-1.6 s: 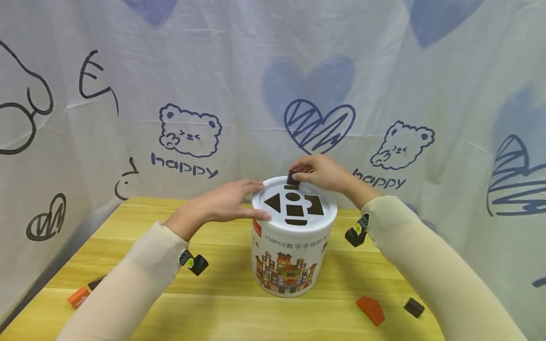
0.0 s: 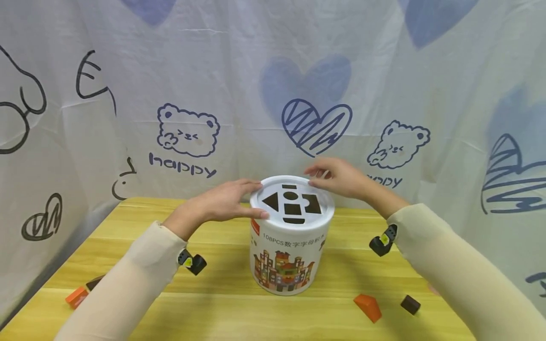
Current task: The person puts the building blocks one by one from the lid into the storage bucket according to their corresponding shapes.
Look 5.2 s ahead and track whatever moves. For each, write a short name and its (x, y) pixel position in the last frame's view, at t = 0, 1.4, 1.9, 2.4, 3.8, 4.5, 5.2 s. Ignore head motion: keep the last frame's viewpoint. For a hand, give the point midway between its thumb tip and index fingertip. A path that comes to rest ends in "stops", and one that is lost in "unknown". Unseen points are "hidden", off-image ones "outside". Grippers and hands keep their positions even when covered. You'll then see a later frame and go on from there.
pink semicircle block: hidden (438, 286) (438, 286) hidden (437, 281) (434, 283) (416, 260)
right hand: (304, 179) (359, 217) (376, 234) (400, 258) (428, 279) (421, 276) (407, 256)

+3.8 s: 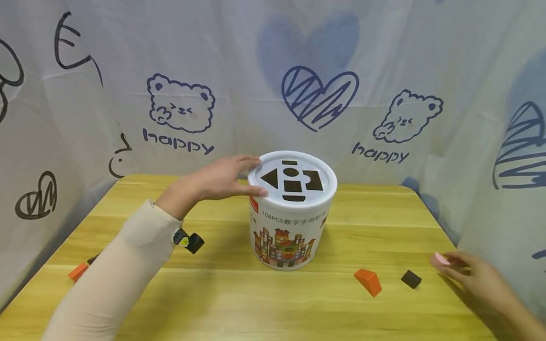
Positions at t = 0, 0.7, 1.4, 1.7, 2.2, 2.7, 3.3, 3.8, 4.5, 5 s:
pink semicircle block: (439, 260) (436, 262) (420, 241) (413, 232) (395, 213) (371, 199) (333, 191) (306, 191) (294, 197) hidden
right hand: (430, 258) (423, 254) (409, 235) (403, 227) (384, 209) (362, 195) (329, 186) (300, 186) (290, 193) (289, 194)

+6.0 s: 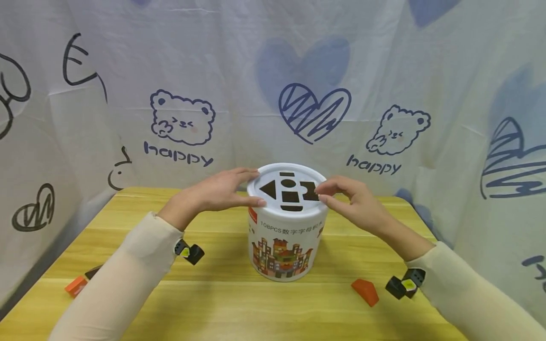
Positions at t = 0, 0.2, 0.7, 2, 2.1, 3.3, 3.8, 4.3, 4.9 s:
dark purple rectangular block: (410, 292) (410, 292) (410, 292) (410, 292) (407, 287) (399, 276) (383, 240) (365, 210) (336, 179)
right hand: (315, 195) (324, 201) (347, 222) (388, 271) (390, 275) (385, 266) (371, 233) (355, 206) (328, 176)

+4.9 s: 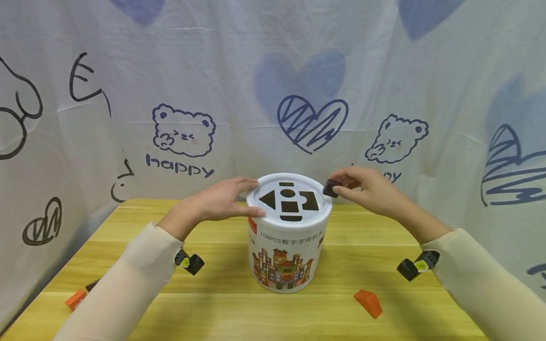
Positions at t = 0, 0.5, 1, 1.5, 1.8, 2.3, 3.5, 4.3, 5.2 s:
dark purple rectangular block: (332, 189) (310, 175) (297, 170) (289, 177) (287, 179) hidden hidden hidden hidden
right hand: (326, 185) (305, 173) (293, 168) (286, 176) (282, 178) (283, 181) (329, 191) (354, 229) (363, 278)

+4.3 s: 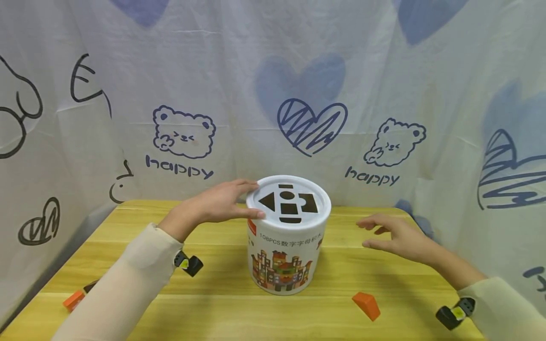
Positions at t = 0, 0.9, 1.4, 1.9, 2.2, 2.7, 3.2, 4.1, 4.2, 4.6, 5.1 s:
orange triangular block: (366, 305) (366, 305) (366, 305) (366, 305) (366, 305) (365, 303) (362, 296) (357, 249) (356, 244) (349, 223) (320, 202)
right hand: (353, 231) (361, 281) (360, 294) (355, 296) (355, 296) (353, 295) (351, 287) (345, 244) (346, 239) (340, 216) (310, 199)

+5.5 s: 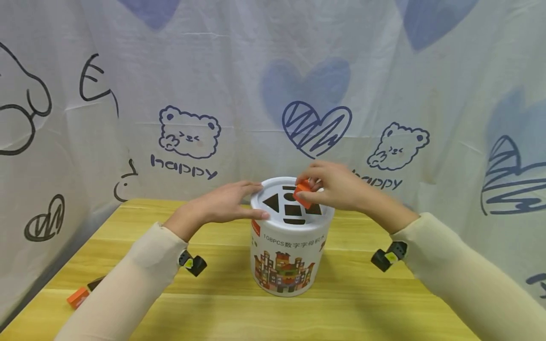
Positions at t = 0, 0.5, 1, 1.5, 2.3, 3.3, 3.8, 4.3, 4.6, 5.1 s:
orange triangular block: (304, 193) (281, 192) (274, 196) hidden hidden hidden hidden hidden hidden hidden
right hand: (294, 192) (273, 189) (266, 195) (264, 200) (289, 193) (317, 201) unknown

